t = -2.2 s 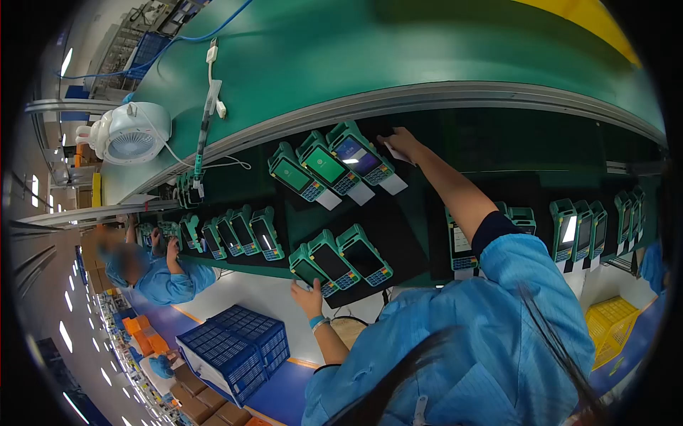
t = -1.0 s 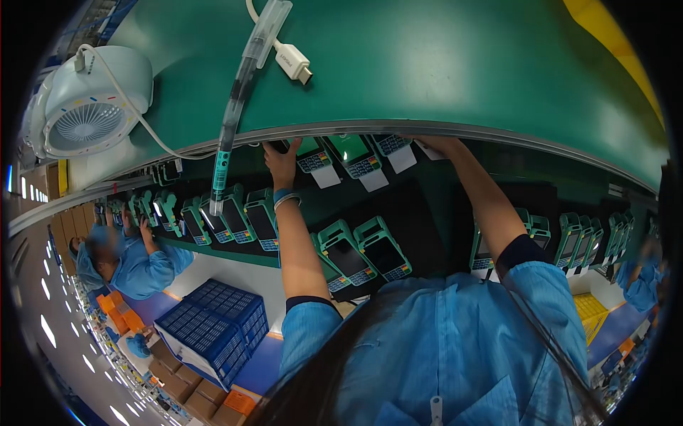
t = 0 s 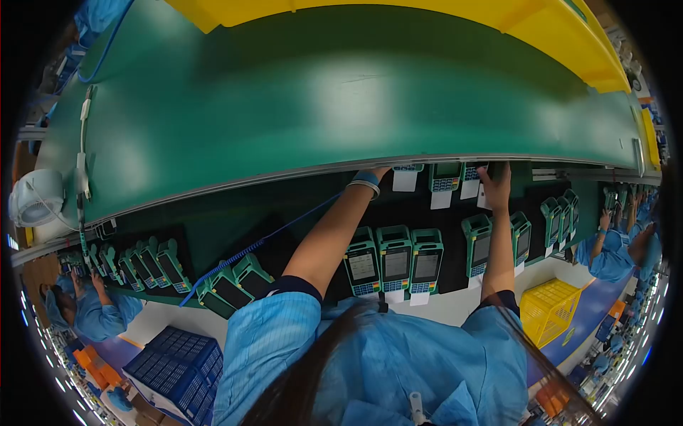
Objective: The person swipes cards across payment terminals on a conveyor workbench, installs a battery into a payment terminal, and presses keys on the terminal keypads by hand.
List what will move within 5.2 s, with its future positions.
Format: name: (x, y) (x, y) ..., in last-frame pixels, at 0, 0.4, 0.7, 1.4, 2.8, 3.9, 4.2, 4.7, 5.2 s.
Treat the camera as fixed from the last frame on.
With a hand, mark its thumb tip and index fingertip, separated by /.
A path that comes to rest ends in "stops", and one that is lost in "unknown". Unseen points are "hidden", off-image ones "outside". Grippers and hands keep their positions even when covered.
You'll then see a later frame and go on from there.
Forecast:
white test card: (483, 197) (450, 205) (424, 222) (302, 235) (192, 205) (181, 205) stops
black tray of three terminals with cards inserted: (445, 177) (441, 162) (348, 137) stops
black tray of green terminals: (233, 290) (233, 290) (233, 290) (207, 246) (153, 184) (145, 174) stops
green payment terminal with open back: (236, 293) (236, 293) (236, 293) (207, 246) (151, 183) (141, 176) stops
left hand: (401, 144)/(391, 134) (205, 269)/(200, 261) (220, 314)/(221, 315) (188, 273)/(180, 275) (151, 172)/(140, 160) (150, 169)/(128, 158) stops
right hand: (477, 170)/(503, 153) (445, 176)/(493, 160) (425, 187)/(453, 169) (270, 213)/(296, 198) (176, 182)/(185, 172) (168, 186)/(181, 169) stops

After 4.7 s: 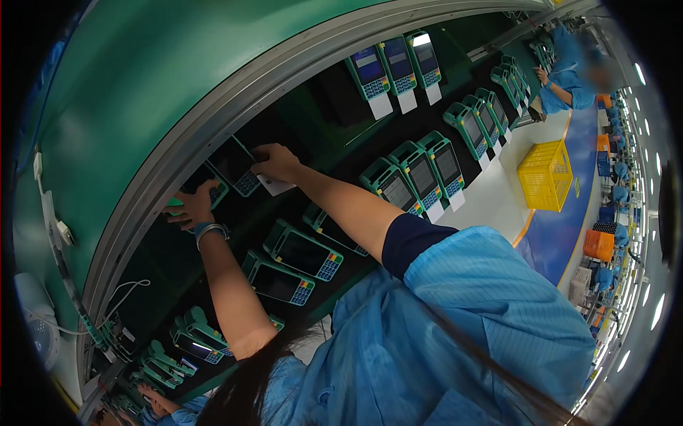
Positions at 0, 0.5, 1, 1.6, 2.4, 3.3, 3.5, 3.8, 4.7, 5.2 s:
white test card: (276, 185) (276, 186) (277, 188) (491, 112) hidden hidden hidden (308, 309) (149, 309) (177, 337)
pair of small blue parts bins: hidden hidden (536, 67) (536, 67) (524, 67) (520, 77) (484, 105) (224, 300) (121, 289) (124, 302)
left hand: (213, 180)/(164, 189) (214, 181)/(165, 188) (214, 180)/(168, 191) (282, 228)/(260, 227) (356, 189)/(345, 189) (312, 312)/(303, 313) (281, 327)/(275, 326) (256, 365)/(249, 363) (245, 352)/(233, 359) (247, 352)/(235, 358)
right hand: (254, 171)/(253, 154) (254, 171)/(253, 154) (255, 171)/(254, 154) (488, 85)/(484, 80) (520, 74)/(521, 65) (541, 99)/(541, 95) (514, 122)/(513, 118) (265, 291)/(253, 290) (134, 303)/(130, 300) (151, 335)/(139, 329)

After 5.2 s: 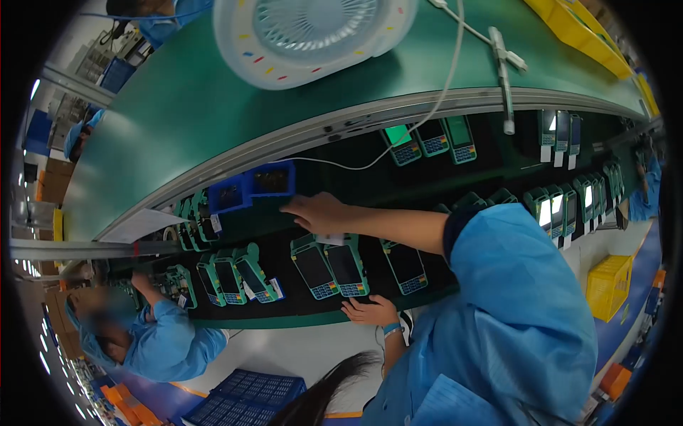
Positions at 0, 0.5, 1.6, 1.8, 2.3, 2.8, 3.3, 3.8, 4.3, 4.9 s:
white test card: (331, 239) (526, 257) (526, 237) (527, 248) (528, 251) (528, 253) (522, 251) (539, 244) (573, 222) (586, 216)
black tray of three terminals with cards inserted: (475, 208) (475, 208) (475, 208) (475, 208) (475, 208) (475, 208) (475, 208) (584, 204) (606, 188) (605, 188)
left hand: (370, 297)/(351, 298) (455, 168)/(452, 148) (440, 163)/(447, 138) (440, 163)/(448, 138) (440, 165)/(448, 137) (439, 164)/(448, 138) (440, 165)/(449, 138) (440, 164)/(448, 137) (439, 163)/(448, 135) (444, 160)/(447, 135)
right hand: (298, 222)/(285, 210) (536, 232)/(535, 221) (518, 208)/(524, 188) (522, 217)/(533, 198) (526, 217)/(528, 199) (523, 222)/(525, 206) (522, 218)/(530, 199) (539, 216)/(544, 197) (570, 200)/(574, 184) (583, 189)/(586, 178)

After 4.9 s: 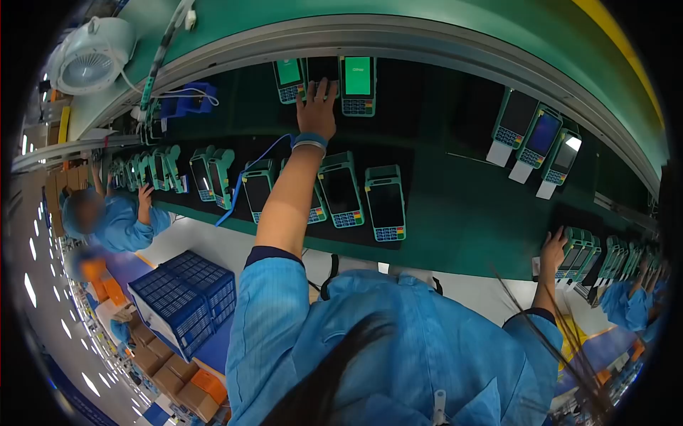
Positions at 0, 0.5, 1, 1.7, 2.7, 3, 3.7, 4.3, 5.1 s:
white test card: (537, 266) (428, 254) (482, 271) (533, 267) (534, 272) (414, 264) (404, 255) (407, 273) (343, 348)
black tray of green terminals: (341, 191) (355, 195) (443, 219) (510, 229) stops
black tray of green terminals: (259, 190) (259, 190) (259, 190) (259, 190) (306, 190) (305, 190) (322, 194) (375, 203) (375, 203)
green payment terminal with open back: (323, 77) (323, 77) (323, 77) (323, 77) (323, 77) (323, 77) (323, 77) (333, 83) (357, 290)
left hand: (326, 108)/(334, 82) (326, 109)/(333, 83) (325, 184)/(317, 163) (307, 211)/(264, 203) (295, 229)/(277, 221) (264, 216)/(253, 207) (263, 163)/(261, 151) (343, 65)/(312, 57) (351, 274)/(370, 268)
right hand: (551, 233)/(563, 224) (423, 209)/(422, 208) (491, 238)/(488, 237) (540, 240)/(535, 236) (555, 247)/(558, 244) (395, 220)/(413, 202) (397, 214)/(401, 216) (421, 221)/(428, 213) (335, 316)/(343, 302)

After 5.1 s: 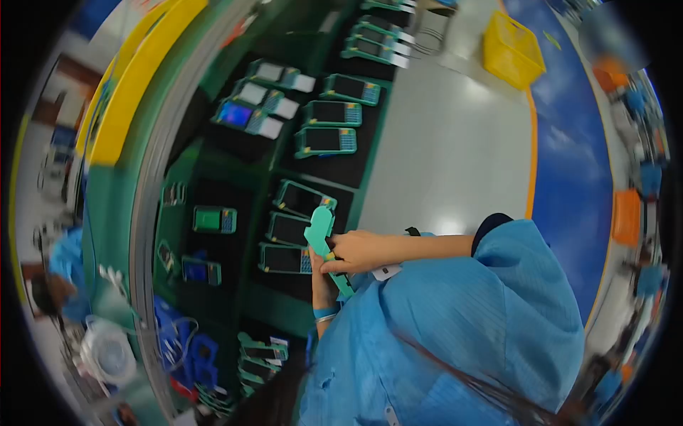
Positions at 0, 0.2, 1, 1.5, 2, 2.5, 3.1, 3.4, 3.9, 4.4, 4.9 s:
white test card: (386, 272) (433, 267) (282, 288) (219, 290) (203, 301) (191, 309) (250, 277) (280, 293) (301, 274) hidden hidden
green payment terminal with open back: (327, 250) (382, 237) (342, 272) (278, 344) (275, 310) (254, 346) (252, 332) (235, 313) (234, 298) (247, 298) (237, 298)
blue battery pack with red end: hidden hidden hidden hidden hidden hidden (223, 277) (254, 291) (277, 278) (280, 277) (276, 286)
left hand: (308, 252)/(321, 238) (368, 235)/(388, 231) (326, 277)/(347, 259) (273, 348)/(272, 334) (271, 314)/(272, 302) (253, 349)/(251, 339) (247, 341)/(243, 320) (238, 326)/(226, 296) (239, 308)/(226, 280) (252, 305)/(239, 285) (239, 314)/(233, 281)
right hand: (326, 270)/(334, 264) (394, 251)/(393, 258) (496, 201)/(496, 195) (196, 303)/(194, 299) (188, 287)/(184, 281) (166, 312)/(164, 308) (220, 285)/(226, 282) (258, 313)/(248, 297) (283, 301)/(272, 285) (284, 294)/(274, 283) (283, 302)/(271, 293)

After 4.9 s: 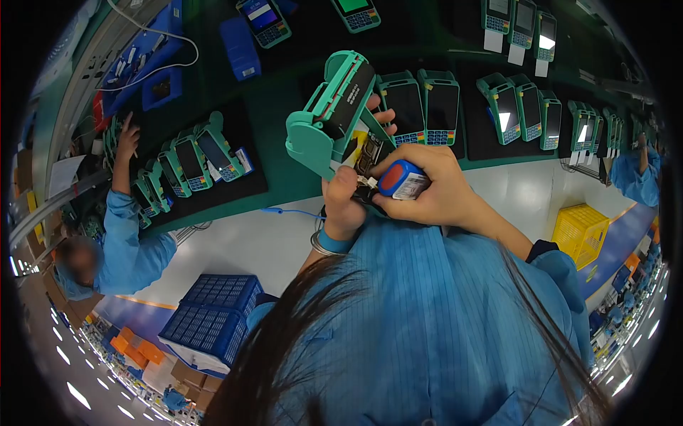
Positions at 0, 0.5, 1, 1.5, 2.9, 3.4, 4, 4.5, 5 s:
white test card: hidden hidden hidden hidden (454, 209) (534, 250) (553, 217) (540, 201) (499, 188)
green payment terminal with open back: (344, 128) (344, 132) (353, 129) (369, 130) (454, 122) (558, 205) (562, 163) (535, 137) (480, 120)
blue battery pack with red end: (402, 181) (412, 181) (412, 171) (410, 178) hidden hidden hidden hidden hidden
blue plastic box with barcode label: (241, 49) (241, 49) (241, 49) (241, 49) (244, 66) (629, 111) hidden hidden hidden
left hand: (346, 168)/(355, 96) (350, 168)/(355, 102) (362, 175)/(368, 105) (384, 174)/(381, 132) (255, 84)/(257, 43) (603, 118)/(622, 87) (394, 87)/(381, 78) (324, 133)/(310, 128) (325, 143)/(305, 142)
right hand: (383, 201)/(384, 174) (388, 189)/(406, 165) (384, 194)/(399, 150) (390, 193)/(400, 154) (464, 152)/(460, 139) (557, 221)/(553, 216) (565, 185)/(560, 174) (545, 161)/(537, 148) (498, 139)/(489, 127)

